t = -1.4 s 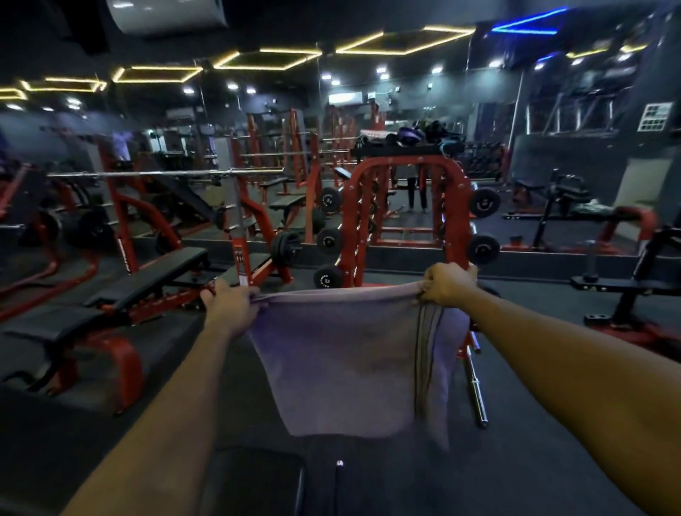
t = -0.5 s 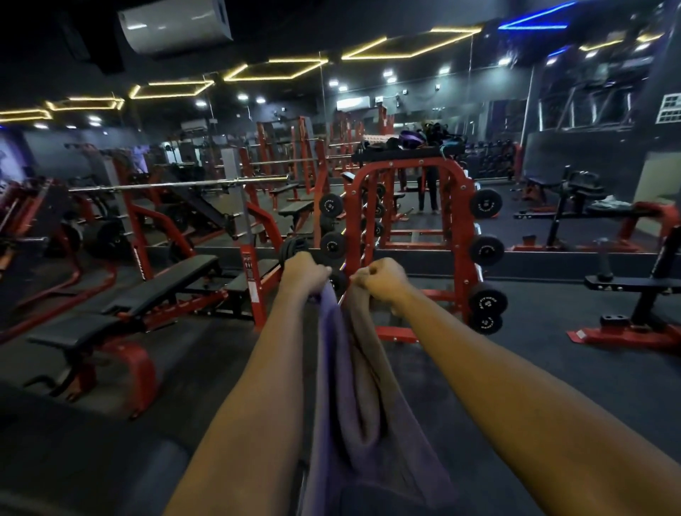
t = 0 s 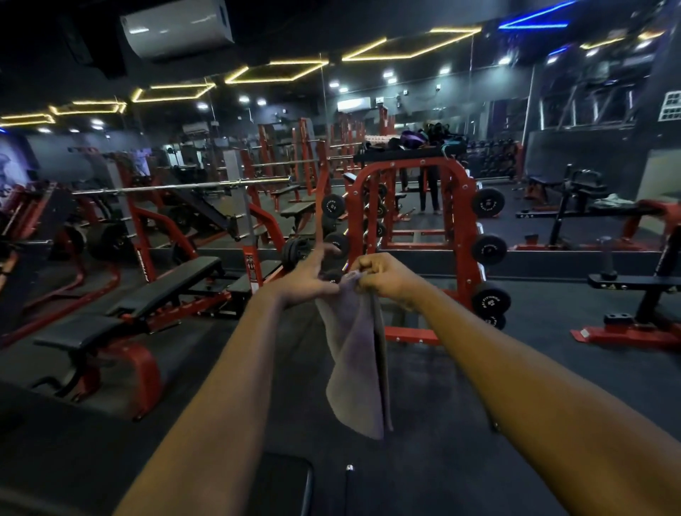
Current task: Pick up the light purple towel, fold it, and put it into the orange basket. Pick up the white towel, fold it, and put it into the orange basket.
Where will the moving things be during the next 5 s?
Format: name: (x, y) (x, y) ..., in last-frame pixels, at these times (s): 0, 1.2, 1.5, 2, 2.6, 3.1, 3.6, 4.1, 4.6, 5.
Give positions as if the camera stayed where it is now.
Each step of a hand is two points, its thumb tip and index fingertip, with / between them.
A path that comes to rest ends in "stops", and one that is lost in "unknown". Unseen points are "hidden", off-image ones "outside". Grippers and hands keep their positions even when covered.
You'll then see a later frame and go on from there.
light purple towel: (356, 356) (370, 371) (395, 372) (553, 410) outside outside outside hidden hidden hidden
left hand: (338, 289)/(342, 258) (330, 305)/(329, 295) (357, 310)/(360, 302) (515, 354)/(519, 356) outside outside outside outside outside outside
right hand: (357, 284)/(349, 284) (402, 313)/(418, 305) (439, 337)/(431, 322) (653, 406)/(659, 410) outside outside outside outside outside outside

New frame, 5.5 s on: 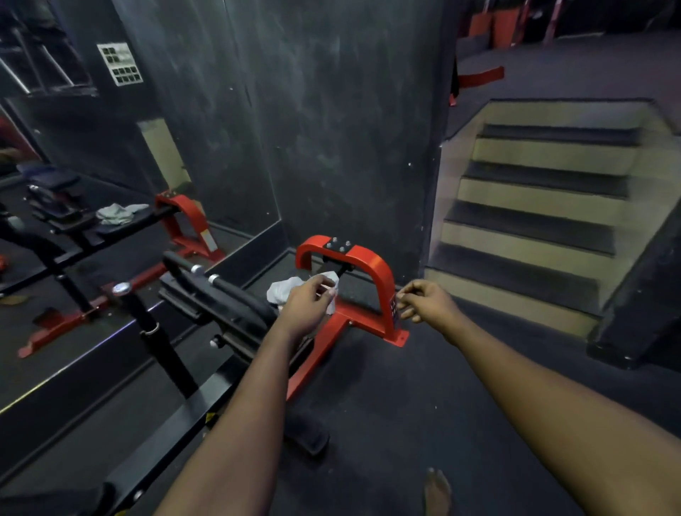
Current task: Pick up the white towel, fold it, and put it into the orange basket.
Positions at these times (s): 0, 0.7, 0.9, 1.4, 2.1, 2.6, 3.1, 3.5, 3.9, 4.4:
white towel: (296, 290) (296, 290) (296, 290) (310, 295) (287, 204) (291, 162) (306, 179) (286, 151) (295, 174) (268, 195)
left hand: (333, 293)/(335, 292) (308, 247)/(306, 249) (302, 262)/(298, 263) (293, 275)/(294, 276) (275, 185)/(266, 184) (261, 179)/(256, 177) (262, 122)/(257, 131) (284, 106)/(281, 103) (276, 143)/(266, 146) (271, 154)/(261, 156)
right hand: (406, 299)/(401, 300) (346, 245)/(346, 245) (331, 259)/(330, 257) (325, 275)/(327, 274) (301, 166)/(306, 163) (318, 103)/(324, 104) (306, 125)/(310, 123) (297, 121)/(288, 111) (301, 125)/(296, 121) (287, 142)/(284, 132)

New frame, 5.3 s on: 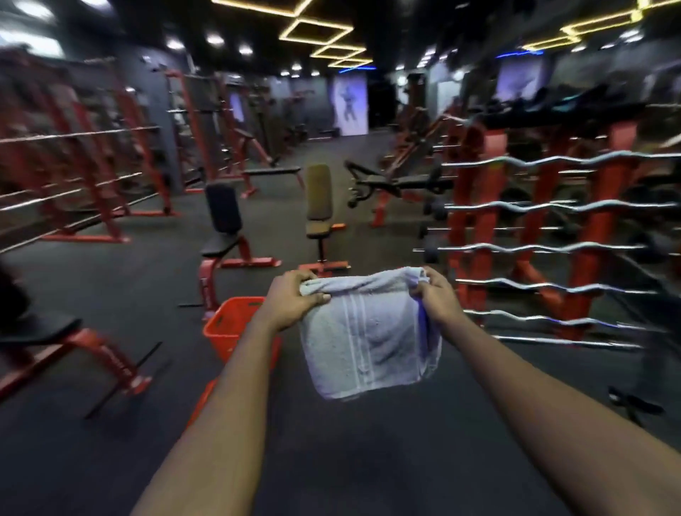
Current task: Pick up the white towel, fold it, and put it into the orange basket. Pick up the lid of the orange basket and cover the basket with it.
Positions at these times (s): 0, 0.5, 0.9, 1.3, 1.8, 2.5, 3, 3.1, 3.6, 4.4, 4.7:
white towel: (369, 334) (268, 318) (250, 289) (233, 291) (244, 326) (245, 337) (245, 337) (245, 337) (245, 337) hidden hidden
orange basket lid: (202, 402) (202, 402) (202, 402) (202, 402) (202, 402) (202, 402) (202, 402) (226, 407) (210, 370) (233, 312) (236, 308)
left hand: (328, 300)/(322, 292) (228, 276)/(222, 274) (222, 245)/(216, 245) (207, 247)/(201, 249) (214, 279)/(210, 280) (203, 308)/(201, 310) (229, 414)/(223, 424) (234, 430)/(229, 442) (214, 377)/(211, 373) (214, 325)/(217, 338) (222, 313)/(216, 330)
right hand: (408, 292)/(406, 288) (285, 261)/(278, 257) (263, 232)/(259, 228) (240, 235)/(237, 233) (233, 263)/(234, 260) (222, 295)/(220, 297) (244, 396)/(241, 400) (244, 409)/(241, 413) (209, 371)/(210, 372) (240, 288)/(244, 295) (240, 294)/(245, 296)

